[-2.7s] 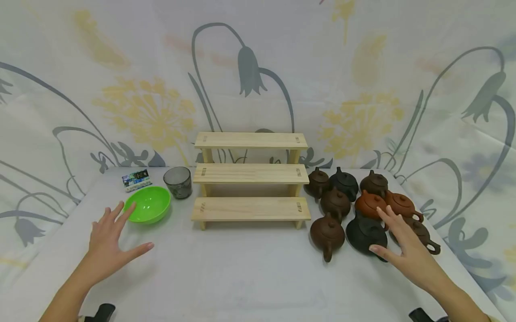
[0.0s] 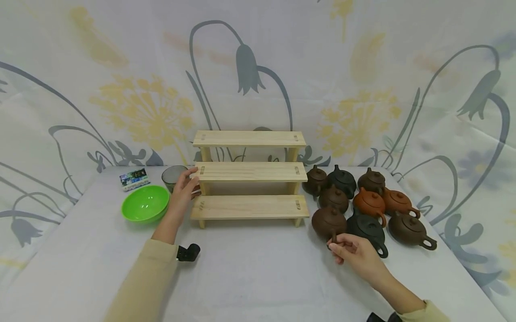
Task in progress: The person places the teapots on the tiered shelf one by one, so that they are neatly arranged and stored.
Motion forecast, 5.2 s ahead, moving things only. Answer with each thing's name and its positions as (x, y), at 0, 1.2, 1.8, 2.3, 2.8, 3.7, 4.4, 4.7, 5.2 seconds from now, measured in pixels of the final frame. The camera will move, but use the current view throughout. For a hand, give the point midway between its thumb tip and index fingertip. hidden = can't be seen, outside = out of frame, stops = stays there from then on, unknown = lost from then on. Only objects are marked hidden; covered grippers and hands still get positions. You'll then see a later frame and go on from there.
round brown clay teapot: (329, 223) (299, 175) (274, 152) (248, 137) (228, 128) (217, 127) stops
right hand: (330, 244) (304, 198) (278, 173) (252, 155) (229, 146) (215, 143) (230, 153) (241, 160) (265, 174)

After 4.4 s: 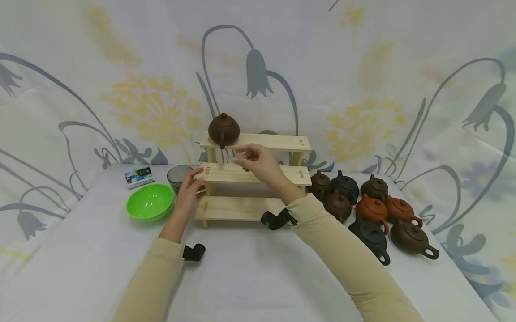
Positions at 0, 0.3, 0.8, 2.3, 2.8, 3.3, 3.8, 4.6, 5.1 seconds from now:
right hand: (236, 155) (248, 162) (271, 177) (345, 219) (368, 230) (386, 240) (386, 252) (375, 257) (371, 251)

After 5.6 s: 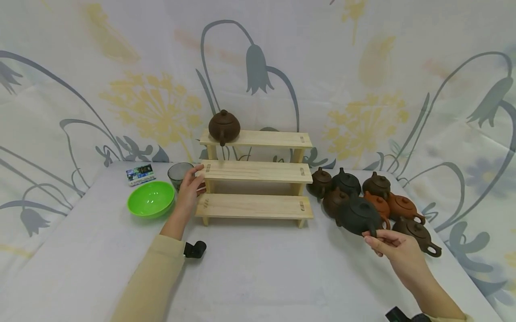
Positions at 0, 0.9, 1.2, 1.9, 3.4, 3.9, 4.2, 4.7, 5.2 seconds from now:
wide black clay teapot: (358, 216) (319, 184) (310, 174) (283, 145) (258, 129) stops
right hand: (365, 236) (324, 207) (315, 194) (286, 161) (257, 141) (270, 152) (283, 163) (304, 179) (320, 191)

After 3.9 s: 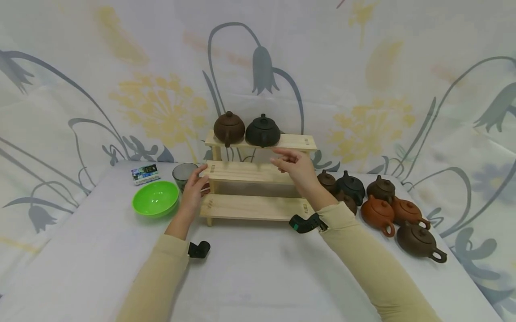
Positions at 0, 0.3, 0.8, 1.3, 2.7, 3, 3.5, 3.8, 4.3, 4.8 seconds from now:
round brown clay teapot: (347, 203) (347, 203) (347, 203) (347, 203) (347, 203) (343, 206) (344, 205) (345, 202) (345, 187) (335, 164)
right hand: (274, 154) (287, 165) (308, 181) (324, 194) (346, 222) (342, 222) (342, 221) (343, 218) (345, 206) (337, 181)

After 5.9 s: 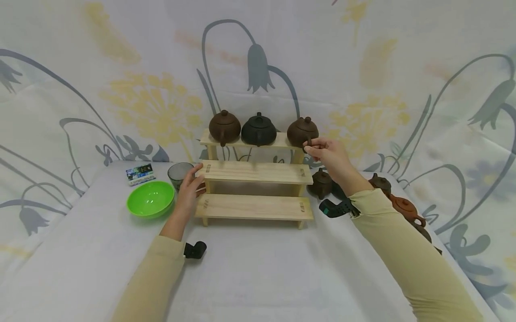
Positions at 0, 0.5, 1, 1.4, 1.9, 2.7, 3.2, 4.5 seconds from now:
small dark brown clay teapot: (321, 184) (321, 184) (321, 184) (321, 184) (321, 184) (321, 184) (320, 183) (335, 173)
right hand: (306, 147) (297, 142) (301, 144) (311, 154) (322, 170) (327, 192) (323, 195) (334, 186)

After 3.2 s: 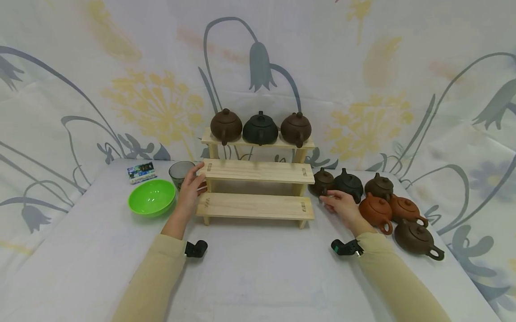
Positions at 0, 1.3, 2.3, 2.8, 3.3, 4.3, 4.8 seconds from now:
small dark brown clay teapot: (322, 182) (337, 173) (296, 172) (269, 172) (245, 168) (225, 162) (225, 164)
right hand: (324, 194) (336, 185) (298, 190) (269, 191) (245, 188) (221, 181) (227, 180)

